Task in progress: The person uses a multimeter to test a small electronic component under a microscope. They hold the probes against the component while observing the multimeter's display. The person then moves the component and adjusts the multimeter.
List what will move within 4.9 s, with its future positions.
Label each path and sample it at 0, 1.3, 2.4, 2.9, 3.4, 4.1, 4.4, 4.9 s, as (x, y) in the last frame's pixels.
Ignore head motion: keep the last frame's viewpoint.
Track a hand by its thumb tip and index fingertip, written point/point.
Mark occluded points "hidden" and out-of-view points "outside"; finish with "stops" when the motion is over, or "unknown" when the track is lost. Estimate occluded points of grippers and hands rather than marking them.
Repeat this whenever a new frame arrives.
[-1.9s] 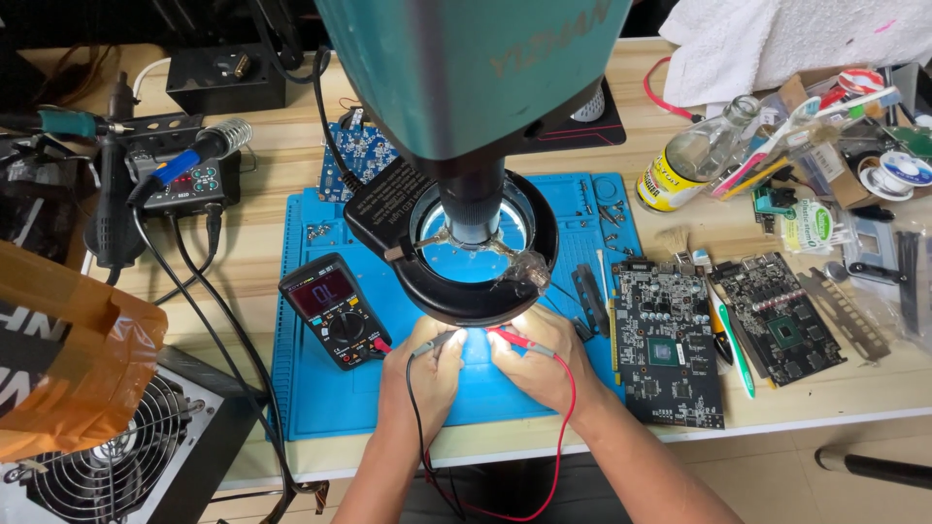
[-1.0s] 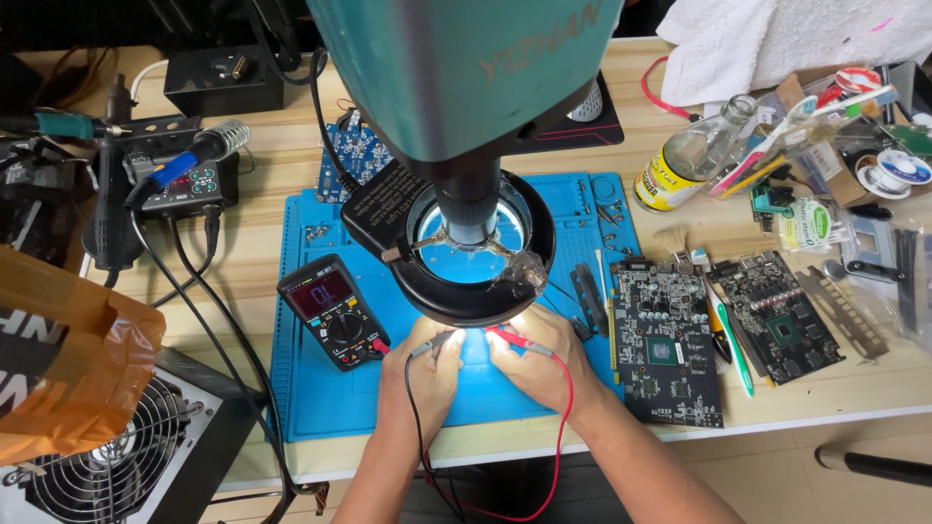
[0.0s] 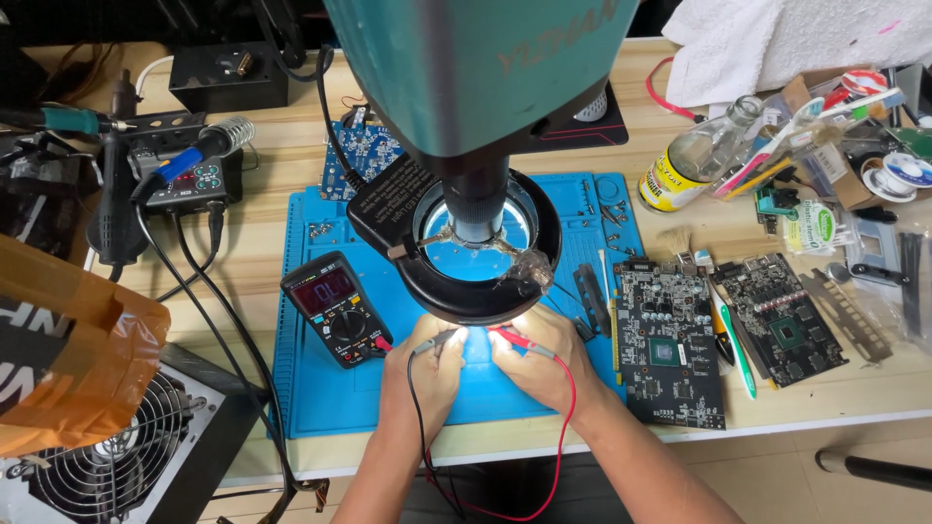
right hand: (506, 334)/(519, 344) (507, 335)/(517, 343) (501, 335)/(510, 338) (503, 337)/(511, 337) (503, 337)/(496, 333) stops

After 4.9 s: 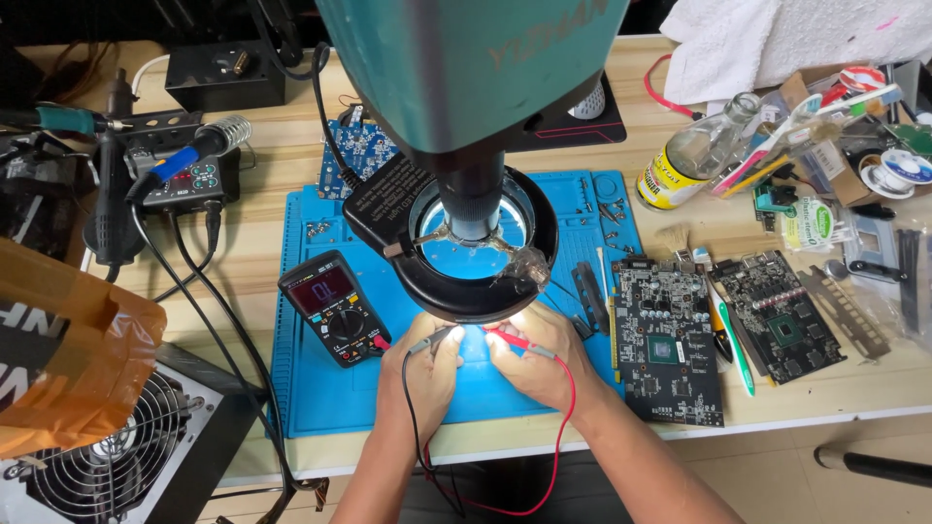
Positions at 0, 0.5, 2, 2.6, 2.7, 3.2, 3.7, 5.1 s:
right hand: (498, 339)/(491, 329) (498, 341)/(495, 330) (497, 337)/(492, 330) (500, 332)/(519, 339) (500, 332)/(517, 339) (501, 334)/(514, 339) (497, 336)/(487, 327) (499, 341)/(489, 334)

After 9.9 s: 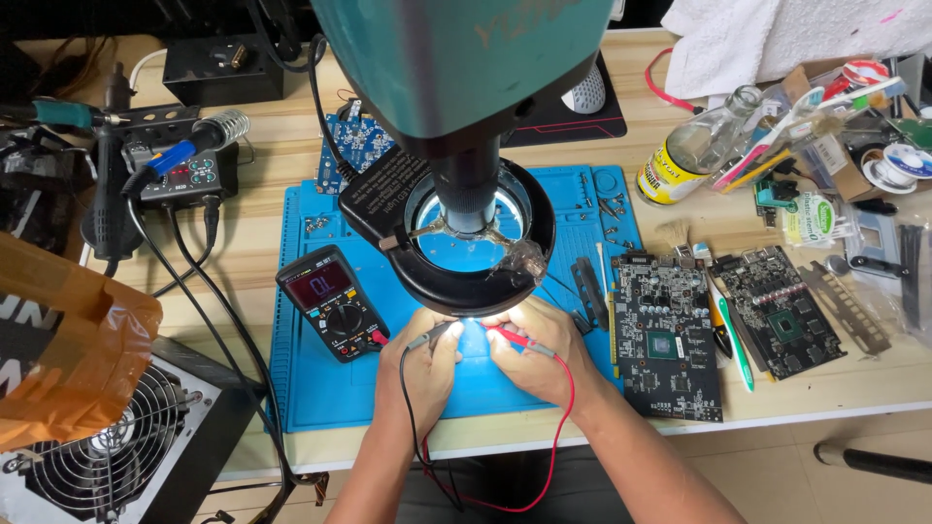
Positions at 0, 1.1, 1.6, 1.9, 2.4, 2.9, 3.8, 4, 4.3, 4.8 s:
red multimeter probe: (523, 341) (520, 338) (521, 340) (522, 340) (523, 340) (517, 351) (485, 364) (461, 385) (411, 420) (409, 440)
black multimeter probe: (427, 336) (427, 337) (426, 335) (428, 335) (429, 336) (437, 365) (403, 408) (387, 414) (341, 433) (334, 459)
left hand: (451, 330)/(458, 331) (452, 330)/(459, 336) (452, 329)/(458, 333) (452, 329)/(459, 334) (452, 329)/(459, 334) (458, 341)/(464, 322) (424, 359)/(439, 346) (409, 367)/(426, 352) (366, 387)/(387, 363) (363, 417)/(380, 394)
right hand: (500, 336)/(491, 328) (500, 335)/(488, 325) (499, 334)/(490, 326) (498, 332)/(489, 327) (498, 331)/(486, 328) (494, 343)/(496, 336) (482, 323)/(465, 313) (476, 320)/(466, 313) (467, 321)/(467, 320) (467, 323)/(474, 334)

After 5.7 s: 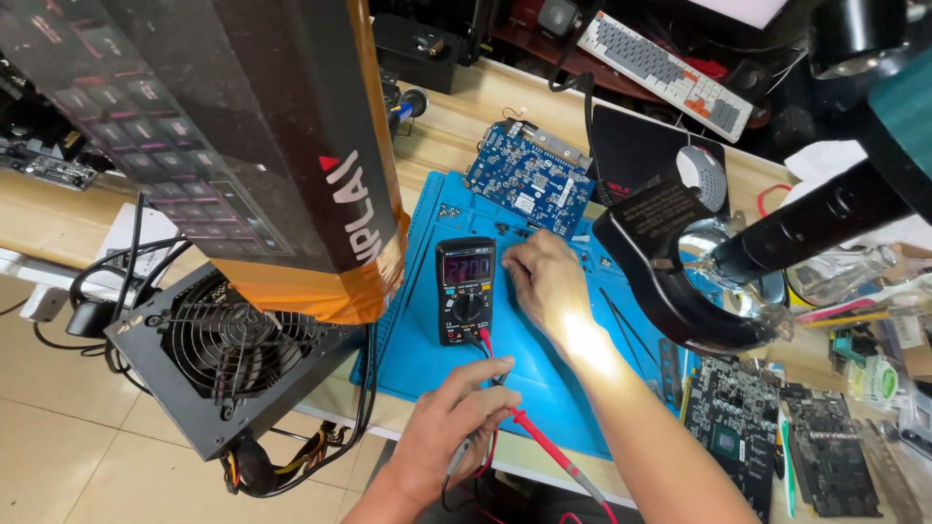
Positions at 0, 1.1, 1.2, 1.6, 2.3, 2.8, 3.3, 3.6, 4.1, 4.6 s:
red multimeter probe: (550, 450) (553, 446) (551, 445) (560, 440) (620, 377) (613, 371) (608, 371) (608, 372) (611, 372) (618, 378)
black multimeter probe: (462, 451) (465, 444) (466, 446) (477, 437) (546, 381) (534, 374) (535, 374) (536, 375) (535, 375) (533, 368)
left hand: (504, 412)/(516, 402) (502, 404)/(520, 397) (505, 407)/(521, 397) (515, 408)/(534, 394) (572, 373)/(575, 352) (558, 371)/(562, 352) (556, 373)/(560, 351) (560, 373)/(566, 352) (563, 374)/(570, 353) (558, 368)/(561, 348)
right hand: (507, 259)/(505, 259) (553, 327)/(555, 344) (562, 338)/(562, 353) (578, 367)/(568, 347) (601, 366)/(604, 355) (600, 365)/(591, 349) (594, 366)/(587, 354) (593, 367)/(585, 357) (596, 366)/(591, 357) (601, 367)/(591, 355)

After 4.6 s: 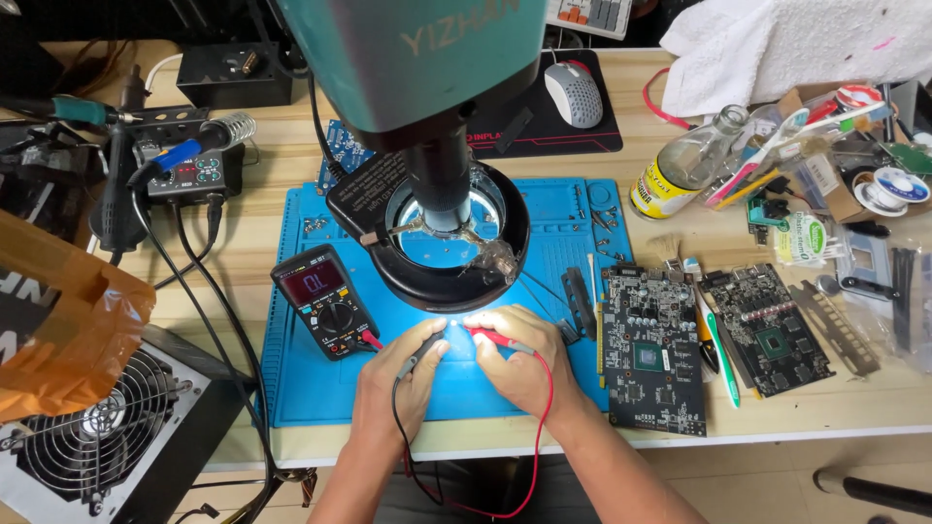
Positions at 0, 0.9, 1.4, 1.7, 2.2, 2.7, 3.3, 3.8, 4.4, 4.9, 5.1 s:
right hand: (482, 334)/(467, 325) (481, 338)/(473, 329) (477, 337)/(468, 329) (481, 334)/(470, 327) (481, 332)/(472, 328) (481, 333)/(472, 328) (480, 333)/(483, 338) (482, 333)/(481, 336) (480, 333)/(472, 328) stops

